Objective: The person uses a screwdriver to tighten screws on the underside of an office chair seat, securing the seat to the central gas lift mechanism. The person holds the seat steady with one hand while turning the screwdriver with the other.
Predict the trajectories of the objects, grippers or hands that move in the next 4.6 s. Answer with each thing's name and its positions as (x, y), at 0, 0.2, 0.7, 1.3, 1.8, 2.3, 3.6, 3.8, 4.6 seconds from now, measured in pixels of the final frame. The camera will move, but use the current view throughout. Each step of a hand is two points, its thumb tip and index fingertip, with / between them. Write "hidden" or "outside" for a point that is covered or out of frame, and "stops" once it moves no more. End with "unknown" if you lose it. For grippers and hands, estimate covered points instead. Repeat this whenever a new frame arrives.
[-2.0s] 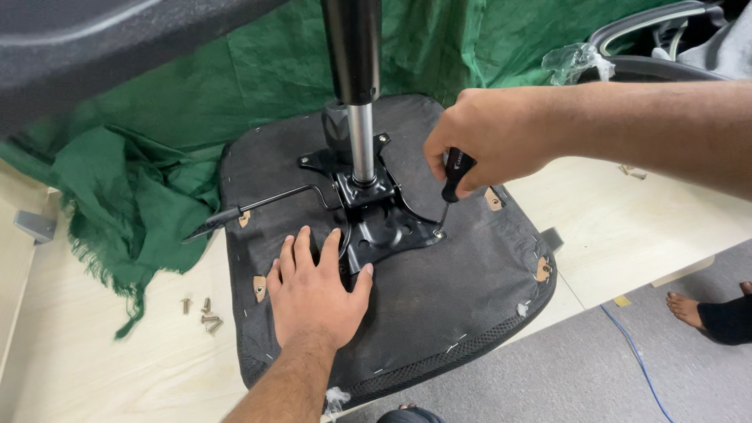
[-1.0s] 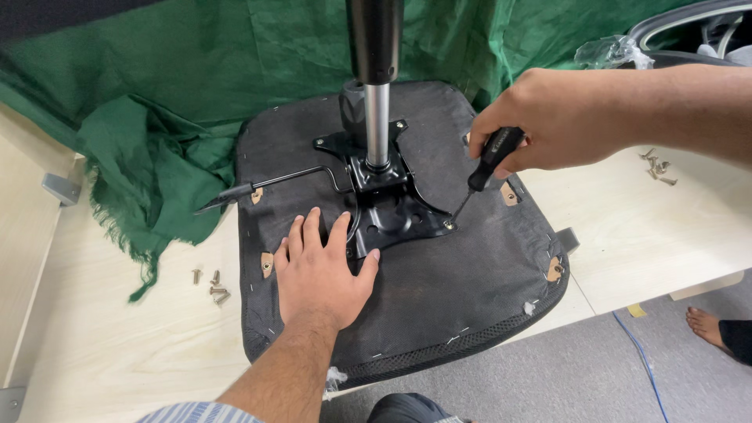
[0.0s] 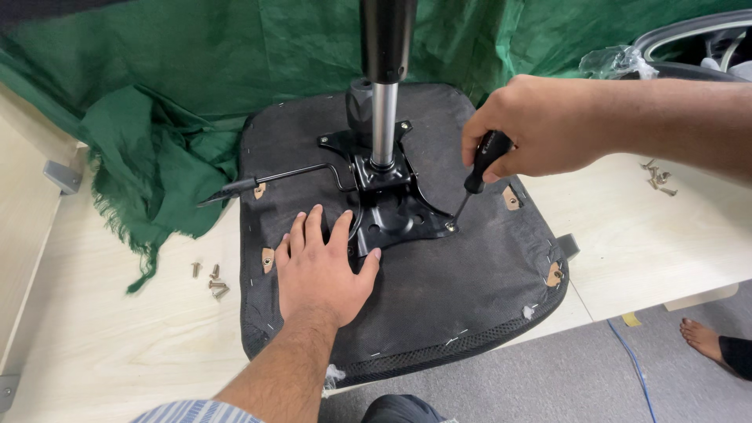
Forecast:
right hand: (490, 180)/(479, 166) (493, 175)/(486, 159) (507, 176)/(490, 160) (503, 182)/(490, 169) (497, 183)/(484, 169) (500, 183)/(488, 168) (513, 187)/(492, 178) (508, 187)/(492, 178) (492, 188)/(486, 179)

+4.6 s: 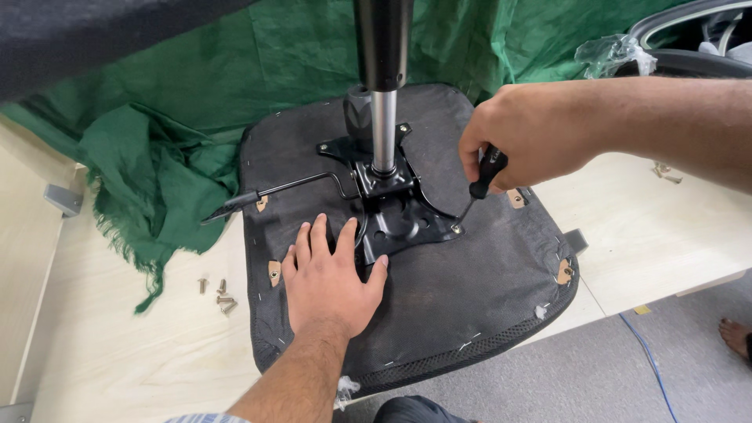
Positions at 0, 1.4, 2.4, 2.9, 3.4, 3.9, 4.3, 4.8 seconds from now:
right hand: (496, 189)/(490, 180) (503, 194)/(492, 184) (506, 196)/(496, 183) (498, 191)/(494, 184) (501, 183)/(499, 187) (478, 186)/(482, 183) (499, 194)/(488, 172) (502, 187)/(491, 179)

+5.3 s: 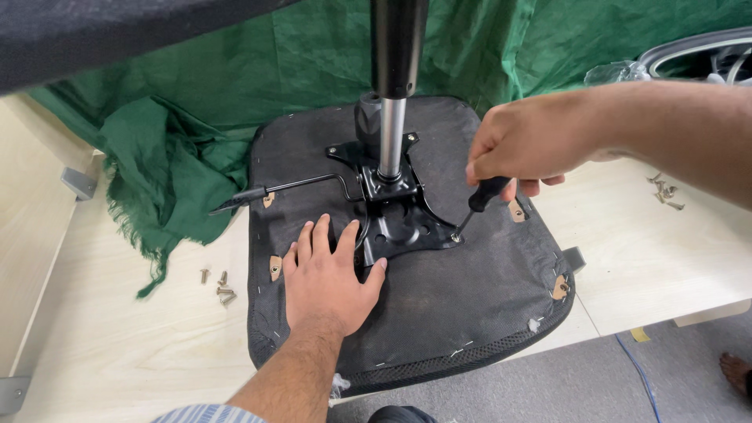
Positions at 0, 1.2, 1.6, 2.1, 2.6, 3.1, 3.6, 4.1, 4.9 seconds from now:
black-handled screwdriver: (481, 199) (482, 196) (478, 195) (485, 197) (478, 198) (491, 193) (500, 196) (499, 202) (490, 197)
right hand: (469, 178)/(492, 190) (478, 171)/(500, 172) (486, 197)/(485, 183) (478, 183)/(508, 177) (479, 201)/(491, 187) (502, 188)/(507, 176) (499, 171)/(540, 183) (486, 184)/(535, 199) (508, 198)/(503, 192)

